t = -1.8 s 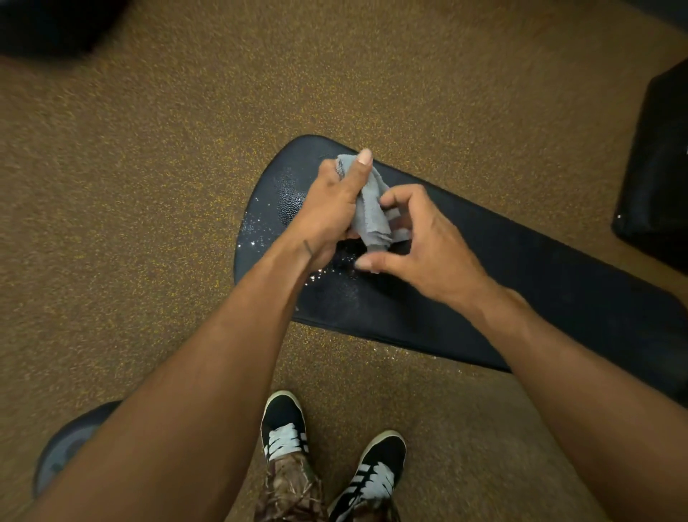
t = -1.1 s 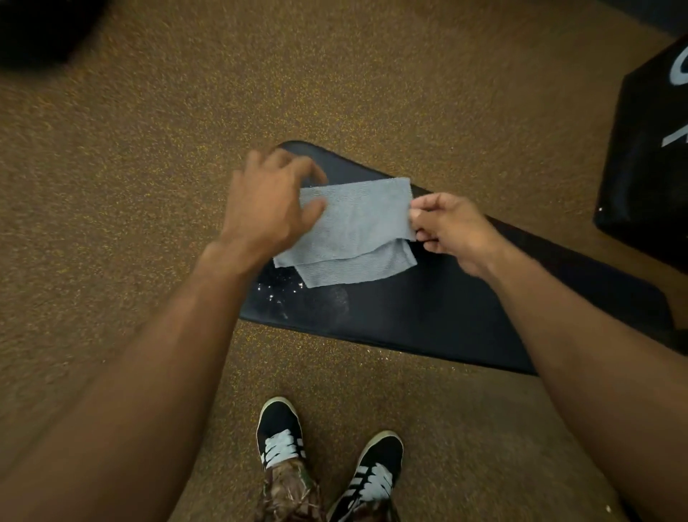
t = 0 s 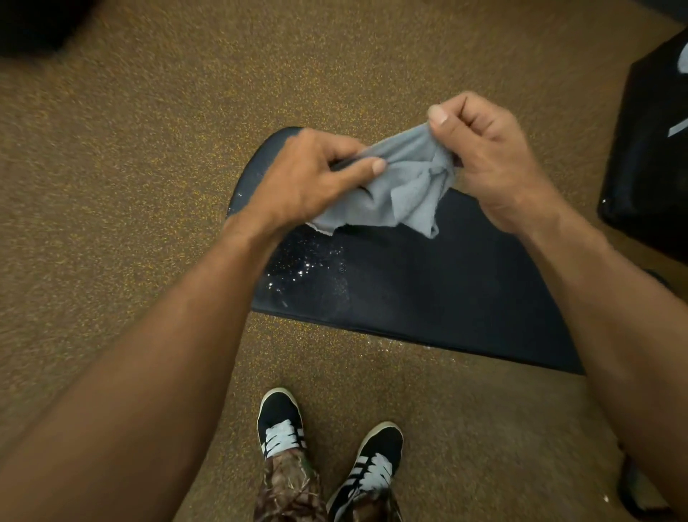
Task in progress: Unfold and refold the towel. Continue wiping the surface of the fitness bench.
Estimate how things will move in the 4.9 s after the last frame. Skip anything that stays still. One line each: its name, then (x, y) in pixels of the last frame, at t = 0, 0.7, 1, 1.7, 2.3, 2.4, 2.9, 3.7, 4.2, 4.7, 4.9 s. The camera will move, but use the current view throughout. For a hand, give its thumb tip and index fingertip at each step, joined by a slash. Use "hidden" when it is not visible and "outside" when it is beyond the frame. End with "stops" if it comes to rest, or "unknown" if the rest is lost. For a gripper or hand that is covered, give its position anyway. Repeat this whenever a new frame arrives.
light gray-blue towel: (396, 188) (375, 220) (372, 222) (363, 205) (391, 196) (403, 204) (413, 123) (352, 185) (335, 185) (336, 146) (313, 167)
left hand: (384, 161)/(363, 183) (299, 225)/(304, 234) (298, 192)/(316, 187) (357, 271)/(363, 234) (369, 191)/(386, 139) (376, 202)/(382, 140) (324, 202)/(319, 159) (330, 251)/(300, 214) (331, 251)/(301, 226) (334, 249)/(304, 224) (338, 249)/(303, 223)
right hand: (428, 111)/(429, 136) (455, 237)/(455, 259) (454, 200)/(439, 223) (412, 220)/(416, 230) (406, 222)/(426, 198) (404, 239)/(426, 175) (436, 131)/(413, 99) (356, 190)/(359, 168) (335, 214)/(338, 181) (336, 153)/(341, 131) (319, 199)/(305, 156)

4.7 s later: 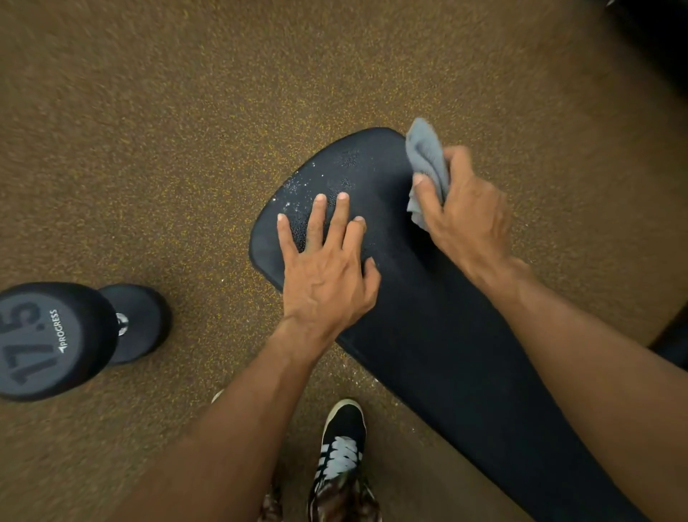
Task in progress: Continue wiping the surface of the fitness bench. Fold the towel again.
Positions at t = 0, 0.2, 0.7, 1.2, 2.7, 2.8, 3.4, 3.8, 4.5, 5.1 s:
light gray-blue towel: (427, 167) (392, 176) (380, 155) (348, 132) (363, 185) (362, 183) (374, 223) (384, 248) (382, 252) (369, 285)
left hand: (369, 261)/(354, 223) (373, 263)/(354, 221) (382, 261)/(357, 218) (380, 262)/(357, 218) (380, 281)/(351, 225) (377, 279)/(351, 226) (373, 284)/(338, 235) (345, 265)/(336, 240) (327, 246)/(352, 217) (354, 248)/(358, 241)
right hand: (424, 174)/(439, 156) (381, 208)/(390, 162) (416, 172)/(396, 138) (376, 140)/(359, 126) (361, 211)/(355, 180) (358, 210)/(351, 167) (393, 243)/(365, 220) (401, 276)/(376, 245) (374, 276)/(370, 241) (388, 277)/(395, 263)

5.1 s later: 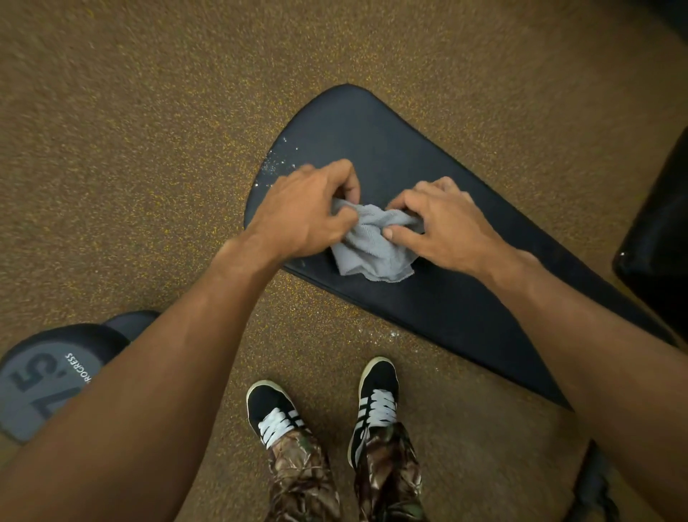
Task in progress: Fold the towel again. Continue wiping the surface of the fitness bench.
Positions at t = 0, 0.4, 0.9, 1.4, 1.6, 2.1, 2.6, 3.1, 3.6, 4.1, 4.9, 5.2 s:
light gray-blue towel: (372, 243) (396, 218) (370, 239) (368, 267) (362, 246) (361, 250) (351, 245) (352, 236) (322, 241) (302, 250) (317, 243) (289, 197)
left hand: (350, 211)/(352, 203) (387, 175)/(388, 184) (327, 162)/(334, 153) (341, 194)/(360, 171) (341, 189)/(354, 179) (341, 225)/(339, 193) (433, 258)/(373, 227) (405, 256)/(371, 231) (334, 260)/(332, 240) (307, 269)/(302, 250) (321, 264)/(323, 251) (273, 208)/(270, 203)
right hand: (388, 231)/(390, 216) (445, 210)/(465, 220) (337, 288)/(351, 235) (387, 300)/(353, 267) (367, 269)/(346, 236) (332, 283)/(339, 235) (382, 199)/(366, 148) (379, 201)/(376, 145) (378, 201)/(374, 145) (363, 220)/(363, 155) stops

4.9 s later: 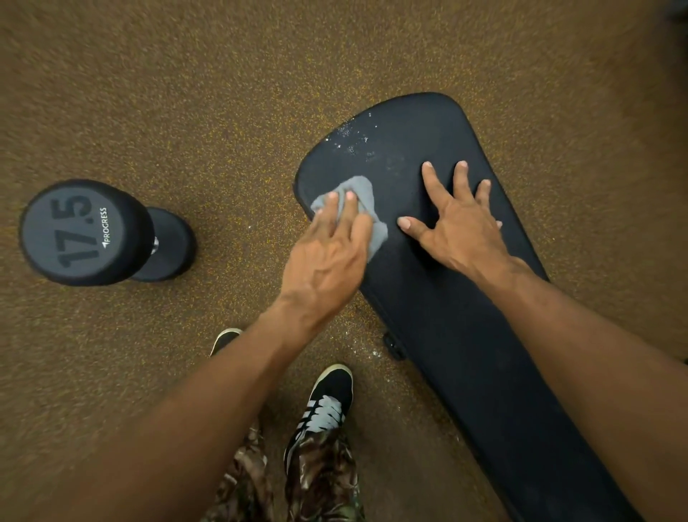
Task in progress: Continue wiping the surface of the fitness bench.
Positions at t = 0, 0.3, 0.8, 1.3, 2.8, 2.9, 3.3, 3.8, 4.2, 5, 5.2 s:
light gray-blue towel: (351, 211) (348, 158) (329, 190) (334, 180) (331, 148) (332, 148) (338, 129) (355, 118) (357, 105) (356, 120) (368, 109)
left hand: (345, 230)/(353, 222) (331, 158)/(330, 156) (301, 166)/(310, 162) (328, 176)/(306, 136) (336, 169)/(339, 154) (339, 169)/(345, 153) (346, 155)/(355, 143) (364, 138)/(373, 126) (360, 102)/(369, 100) (352, 146)/(361, 139) (386, 155)/(394, 143)
right hand: (402, 216)/(429, 161) (401, 215)/(428, 159) (400, 215)/(428, 160) (400, 216)/(428, 160) (400, 214)/(427, 159) (401, 215)/(428, 161) (400, 214)/(428, 160) (362, 206)/(418, 152) (360, 208)/(426, 153) (358, 209)/(451, 157) (361, 208)/(465, 151)

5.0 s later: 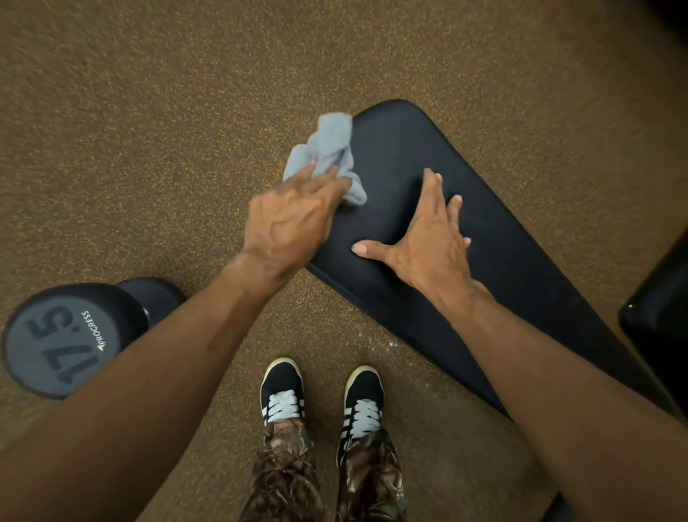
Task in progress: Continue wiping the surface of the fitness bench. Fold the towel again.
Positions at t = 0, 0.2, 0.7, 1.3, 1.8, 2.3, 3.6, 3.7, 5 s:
light gray-blue towel: (327, 161) (335, 144) (382, 145) (428, 153) (441, 169) (458, 160) (450, 258) (445, 252) (551, 290)
left hand: (330, 189)/(337, 177) (365, 184)/(370, 170) (411, 168)/(407, 167) (450, 176)/(442, 171) (460, 207)/(445, 202) (480, 188)/(466, 187) (460, 233)/(463, 223) (463, 232)/(466, 203) (507, 283)/(517, 266)
right hand: (353, 247)/(428, 168) (358, 249)/(443, 163) (422, 263)/(418, 248) (401, 322)/(387, 323) (442, 260)/(447, 249) (466, 266)/(472, 255) (456, 257)/(446, 242) (447, 260)/(446, 240) (517, 303)/(534, 263)

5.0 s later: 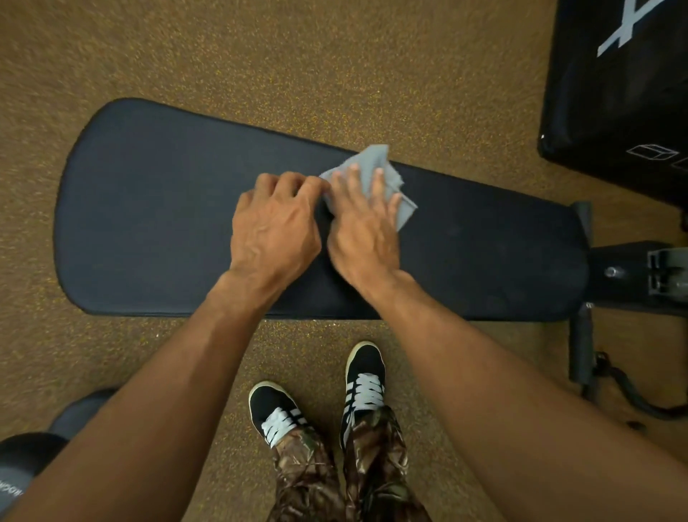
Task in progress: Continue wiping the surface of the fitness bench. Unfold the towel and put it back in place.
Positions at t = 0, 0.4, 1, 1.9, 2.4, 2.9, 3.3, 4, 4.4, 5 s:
light gray-blue towel: (371, 185) (544, 232) (459, 236) (551, 299) (454, 287) (273, 292) (293, 317) (449, 382) (482, 353) (616, 332)
left hand: (306, 209)/(318, 186) (331, 237)/(348, 210) (358, 256)/(368, 231) (418, 285)/(433, 263) (286, 286)/(308, 236) (184, 282)/(201, 234) (288, 272)/(302, 272) (469, 341)/(458, 336) (511, 335)/(488, 311) (549, 244)/(508, 261)
right hand: (349, 217)/(342, 170) (522, 269)/(538, 226) (470, 274)/(452, 231) (538, 339)/(546, 296) (430, 314)/(441, 266) (258, 330)/(235, 279) (302, 286)/(289, 276) (502, 368)/(467, 300) (522, 362)/(530, 357) outside

